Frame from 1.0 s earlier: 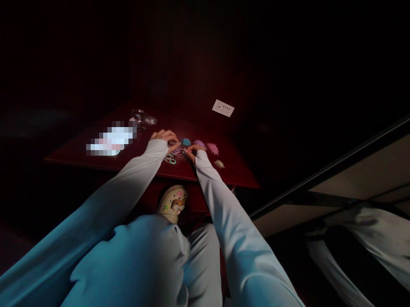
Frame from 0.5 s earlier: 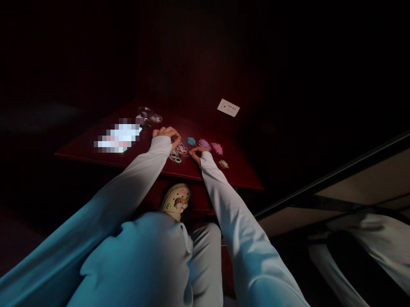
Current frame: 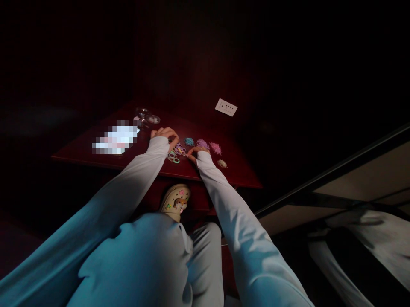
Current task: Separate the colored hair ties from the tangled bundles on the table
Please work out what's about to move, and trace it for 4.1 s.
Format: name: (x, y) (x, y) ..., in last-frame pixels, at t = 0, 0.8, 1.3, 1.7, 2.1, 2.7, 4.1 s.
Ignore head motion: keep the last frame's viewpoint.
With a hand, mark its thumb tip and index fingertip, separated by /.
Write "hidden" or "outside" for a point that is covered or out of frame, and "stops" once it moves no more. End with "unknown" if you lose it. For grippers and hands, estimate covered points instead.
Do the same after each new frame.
right hand: (185, 155)/(188, 156) (191, 162)/(193, 165) (226, 158)/(226, 163) (204, 153)/(205, 157) (175, 155)/(177, 156) (177, 157)/(181, 161) (174, 161)/(179, 158)

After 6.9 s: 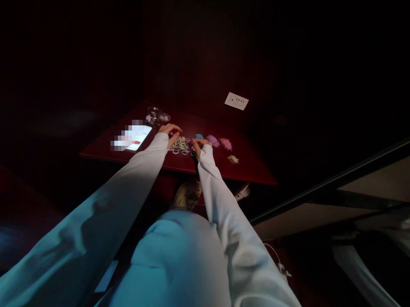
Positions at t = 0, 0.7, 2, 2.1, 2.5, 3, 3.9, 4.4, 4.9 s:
left hand: (176, 134)/(181, 134) (177, 140)/(181, 143) (185, 143)/(184, 144) (185, 144)/(183, 144) (184, 142)/(183, 144) (187, 149)/(185, 146) (187, 145)/(183, 147) (184, 143)/(181, 144) (184, 142)/(182, 144)
right hand: (190, 138)/(189, 143) (188, 146)/(187, 146) (187, 145)/(188, 146) (187, 145)/(188, 146) (189, 142)/(189, 146) (190, 143)/(190, 146) (203, 137)/(201, 141) (238, 152)/(236, 156) (238, 153)/(235, 158)

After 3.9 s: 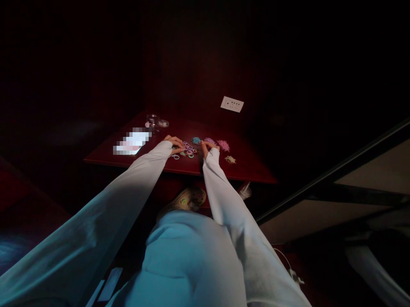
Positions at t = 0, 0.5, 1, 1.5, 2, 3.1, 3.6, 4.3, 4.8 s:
left hand: (185, 148)/(181, 150) (182, 146)/(180, 148) (182, 145)/(180, 147) (182, 145)/(181, 148) (182, 145)/(181, 149) (180, 141)/(179, 146) stops
right hand: (200, 140)/(199, 143) (235, 152)/(234, 156) (235, 154)/(233, 159) (234, 151)/(229, 157) (234, 151)/(228, 157) (184, 151)/(184, 152) (188, 147)/(188, 151) (182, 157)/(182, 153) (184, 156)/(184, 156)

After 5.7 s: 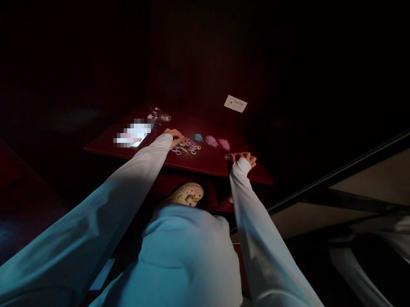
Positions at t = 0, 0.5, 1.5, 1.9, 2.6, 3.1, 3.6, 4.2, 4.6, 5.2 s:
left hand: (181, 139)/(182, 143) (181, 139)/(181, 143) (179, 140)/(180, 143) (183, 150)/(182, 149) (187, 149)/(183, 148) (183, 138)/(180, 139) (177, 137)/(178, 134) (178, 138)/(179, 137) (178, 138)/(179, 138) (183, 145)/(186, 147)
right hand: (232, 156)/(232, 157) (232, 156)/(231, 158) (189, 149)/(188, 148) (193, 146)/(192, 146) (193, 146)/(191, 147) (190, 147)/(187, 145) (184, 149)/(180, 145) (189, 148)/(188, 149) (189, 149)/(186, 149) (198, 147)/(194, 150)

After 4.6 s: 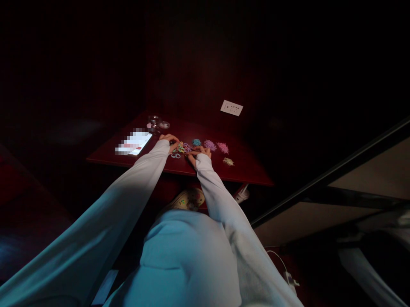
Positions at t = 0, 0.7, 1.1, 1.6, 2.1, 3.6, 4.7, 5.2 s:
left hand: (177, 144)/(178, 144) (182, 151)/(185, 152) (182, 152)/(185, 153) (183, 153)/(187, 154) (183, 153)/(186, 155) (184, 153)/(183, 152) (181, 145)/(179, 145) (180, 144)/(180, 146)
right hand: (188, 155)/(186, 155) (196, 152)/(193, 155) (195, 153)/(193, 157) (194, 153)/(192, 155) (194, 153)/(193, 154) (192, 159)/(191, 156) (193, 147)/(191, 147) (189, 153)/(188, 159)

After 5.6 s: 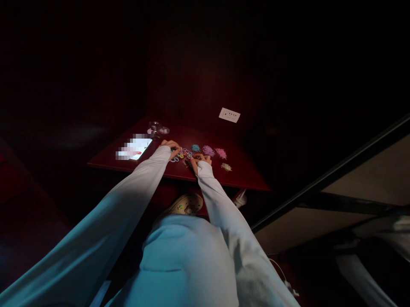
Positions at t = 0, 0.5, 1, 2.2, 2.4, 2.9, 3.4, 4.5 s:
right hand: (190, 157)/(187, 162) (182, 164)/(182, 162) (189, 163)/(188, 163) (189, 155)/(190, 158) (194, 154)/(196, 158) (194, 154)/(195, 160) (198, 155)/(195, 160) (198, 161)/(201, 166)

